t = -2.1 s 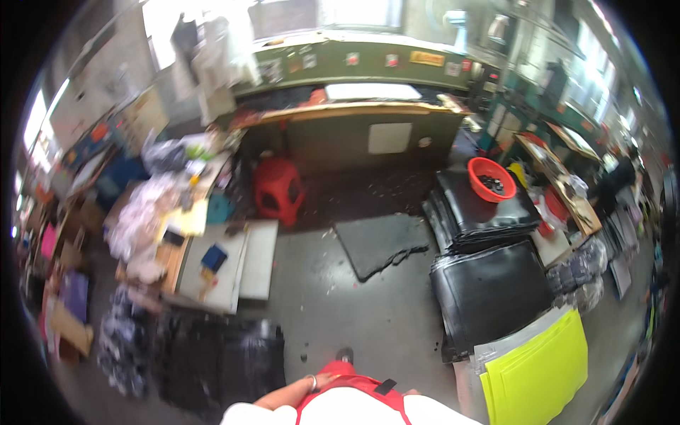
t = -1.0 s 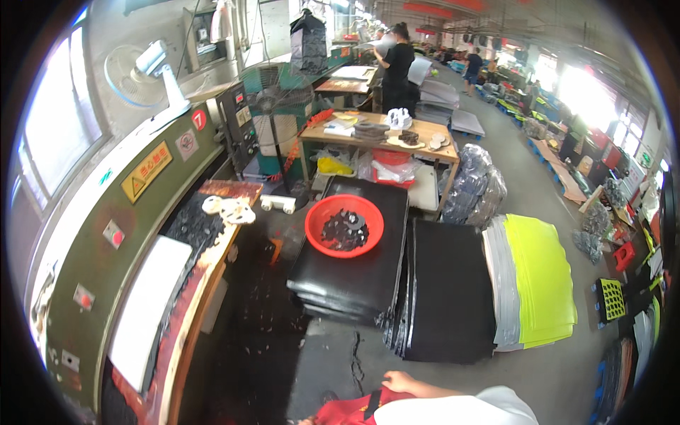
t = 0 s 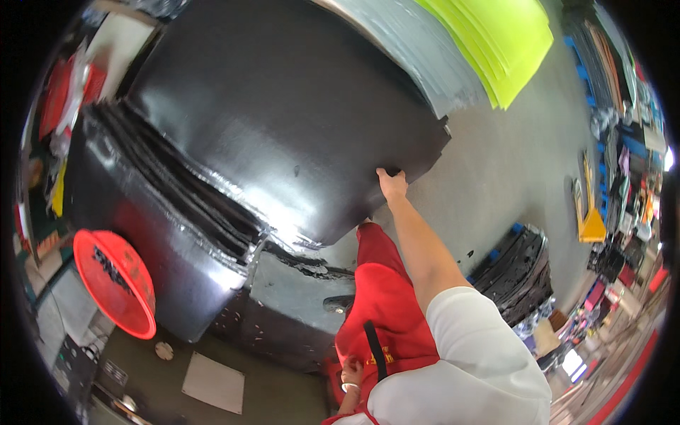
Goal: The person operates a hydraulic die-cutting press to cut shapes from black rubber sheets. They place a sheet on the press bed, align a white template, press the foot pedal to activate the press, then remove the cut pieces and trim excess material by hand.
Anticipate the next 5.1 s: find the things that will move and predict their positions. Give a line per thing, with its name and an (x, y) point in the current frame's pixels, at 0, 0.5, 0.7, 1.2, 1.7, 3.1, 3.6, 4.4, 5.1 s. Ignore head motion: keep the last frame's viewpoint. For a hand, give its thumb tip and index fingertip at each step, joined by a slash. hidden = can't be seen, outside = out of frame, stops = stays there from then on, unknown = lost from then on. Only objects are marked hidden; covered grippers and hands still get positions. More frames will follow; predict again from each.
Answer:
black rubber sheet: (287, 117) (286, 107) (273, 109) (158, 140) (247, 362) outside outside outside outside
left hand: (359, 361)/(353, 355) (351, 354)/(352, 351) (353, 354)/(354, 353) (333, 315)/(336, 311) (322, 332)/(321, 327) outside outside outside outside
right hand: (377, 172)/(401, 172) (385, 153)/(398, 165) (390, 138)/(387, 142) (253, 264)/(281, 257) (438, 416)/(459, 399) outside outside outside outside

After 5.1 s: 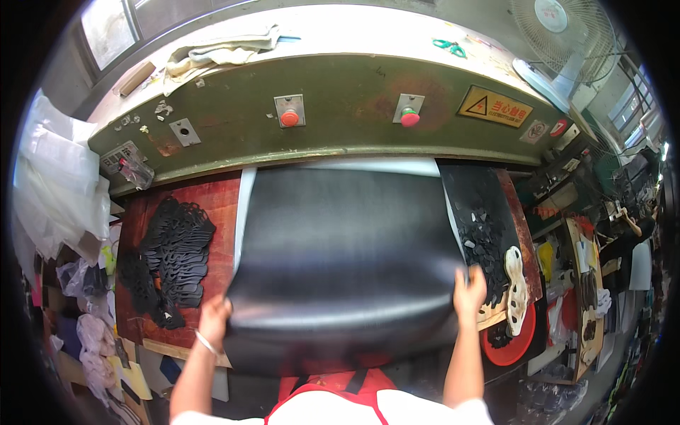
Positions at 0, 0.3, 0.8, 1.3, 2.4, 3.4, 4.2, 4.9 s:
black rubber sheet: (345, 260) (340, 266) (395, 245) (423, 231) (375, 227) (363, 226) (336, 223) (337, 226)
white shoe-shaped cutting die: (516, 289) (516, 289) (516, 289) (516, 289) (516, 272) (502, 275) (279, 222) (282, 232)
left hand: (228, 301)/(234, 301) (212, 234)/(209, 224) (227, 269)/(216, 267) (237, 258)/(225, 251) (224, 269)/(210, 266) (244, 274)/(230, 267) (268, 274)/(254, 259) (262, 272)/(250, 256)
right hand: (458, 270)/(466, 271) (436, 216)/(447, 200) (439, 252)/(442, 254) (514, 316)/(537, 325) (499, 307)/(522, 284) (515, 291)/(503, 272) (275, 268)/(286, 231) (284, 141)/(291, 139)

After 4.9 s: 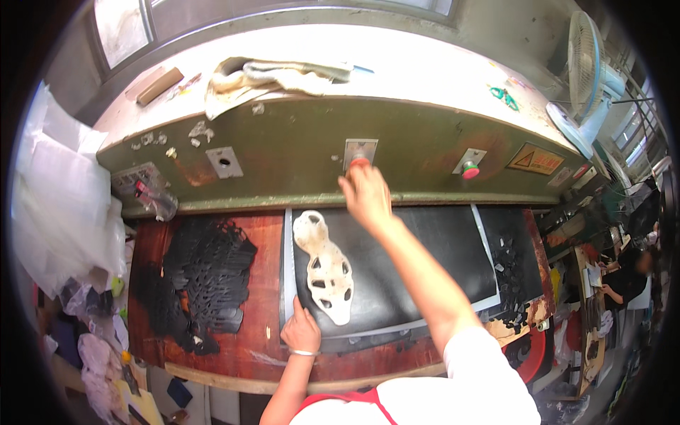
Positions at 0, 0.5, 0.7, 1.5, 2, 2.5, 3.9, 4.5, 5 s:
black rubber sheet: (393, 271) (379, 272) (375, 272) (386, 251) (384, 236) hidden (385, 259) (382, 259) (382, 242)
white shoe-shaped cutting die: (325, 266) (325, 266) (325, 266) (328, 250) (307, 235) hidden (352, 251) (371, 252) (365, 240)
red wooden sliding press table: (356, 313) (356, 313) (356, 313) (346, 307) (366, 281) (345, 316) (345, 316) (345, 316) (346, 294)
left hand: (307, 312)/(294, 296) (309, 318)/(296, 302) (309, 317)/(296, 303) (308, 288)/(296, 274) (294, 295)/(294, 284) (284, 258)/(280, 254) (319, 300)/(312, 286) (334, 318)/(323, 325) (328, 288)/(320, 296)
right hand: (343, 182)/(352, 181) (352, 159)/(364, 154) (354, 158)/(375, 159) (325, 291)/(342, 253) (452, 207)/(480, 202) (433, 196)/(467, 192) (362, 277)/(370, 249) (371, 295)/(388, 254) (363, 279)/(378, 239)

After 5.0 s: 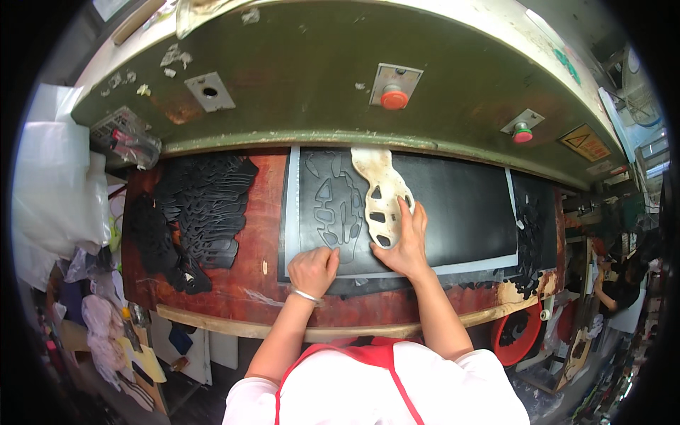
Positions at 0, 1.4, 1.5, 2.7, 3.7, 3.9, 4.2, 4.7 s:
black rubber sheet: (409, 212) (377, 211) (377, 211) (418, 250) (361, 168) stops
white shoe-shaped cutting die: (385, 198) (393, 171) (393, 171) (439, 222) hidden hidden hidden (429, 168)
red wooden sliding press table: (356, 260) (305, 221) (308, 230) (370, 291) (284, 199) (290, 185) (285, 181) (291, 210)
left hand: (336, 251)/(326, 260) (351, 243)/(345, 246) (356, 255)/(351, 254) (393, 302)/(392, 294) (360, 218)/(353, 220) (360, 201)/(351, 205) (357, 200)/(350, 206) (361, 248)/(353, 251)
right hand: (377, 243)/(401, 200) (443, 216)/(454, 198) (442, 192)/(450, 174) (427, 272)/(454, 229) unknown

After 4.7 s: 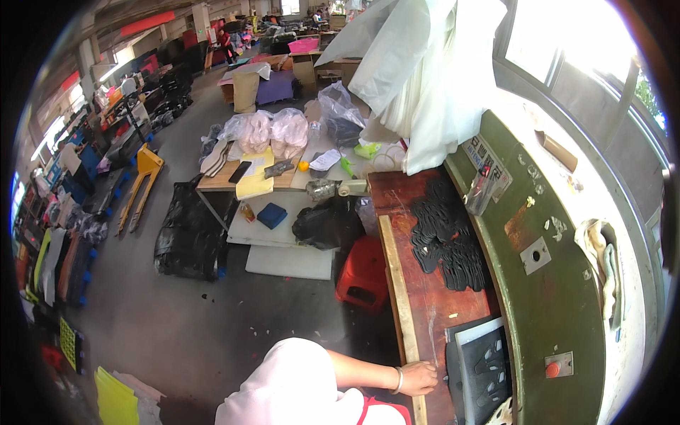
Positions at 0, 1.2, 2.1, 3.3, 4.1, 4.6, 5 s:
black rubber sheet: (489, 377) (459, 415) (459, 417) (480, 396) (480, 396) (441, 416) (442, 415)
white shoe-shaped cutting die: (501, 412) outside outside hidden outside outside outside
red wooden sliding press table: (446, 329) (413, 412) (413, 412) (421, 390) (386, 390) (367, 397) (367, 397)
left hand: (430, 390)/(426, 386) (412, 398)/(427, 398) (410, 396)/(425, 400) (443, 386)/(445, 384) (417, 392)/(422, 391) (400, 418)/(408, 414) outside

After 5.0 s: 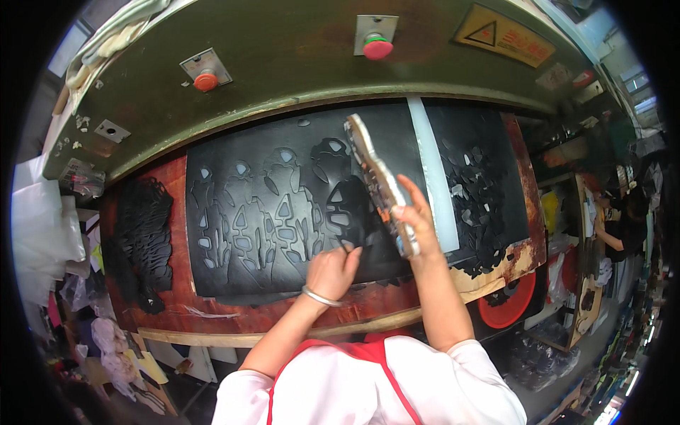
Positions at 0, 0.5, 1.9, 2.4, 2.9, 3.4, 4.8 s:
black rubber sheet: (303, 202) (324, 192) (301, 159) (301, 159) (301, 159) (301, 159) (366, 237)
white shoe-shaped cutting die: (380, 186) (489, 227) (390, 142) (385, 139) (380, 135) (375, 132) (481, 249)
red wooden sliding press table: (324, 250) (324, 250) (326, 220) (329, 180) (384, 120) (345, 192) (416, 246)
left hand: (358, 251)/(347, 263) (334, 261)/(319, 273) (314, 261)/(312, 260) (290, 175)/(286, 178) (273, 151)/(267, 150) (294, 234)/(294, 232) (397, 284)/(421, 269)
right hand: (392, 213)/(400, 178) (524, 254)/(495, 222) (385, 170)/(416, 136) (363, 53)/(428, 42) (326, 150)/(336, 145) (385, 181)/(402, 169) (467, 285)/(503, 261)

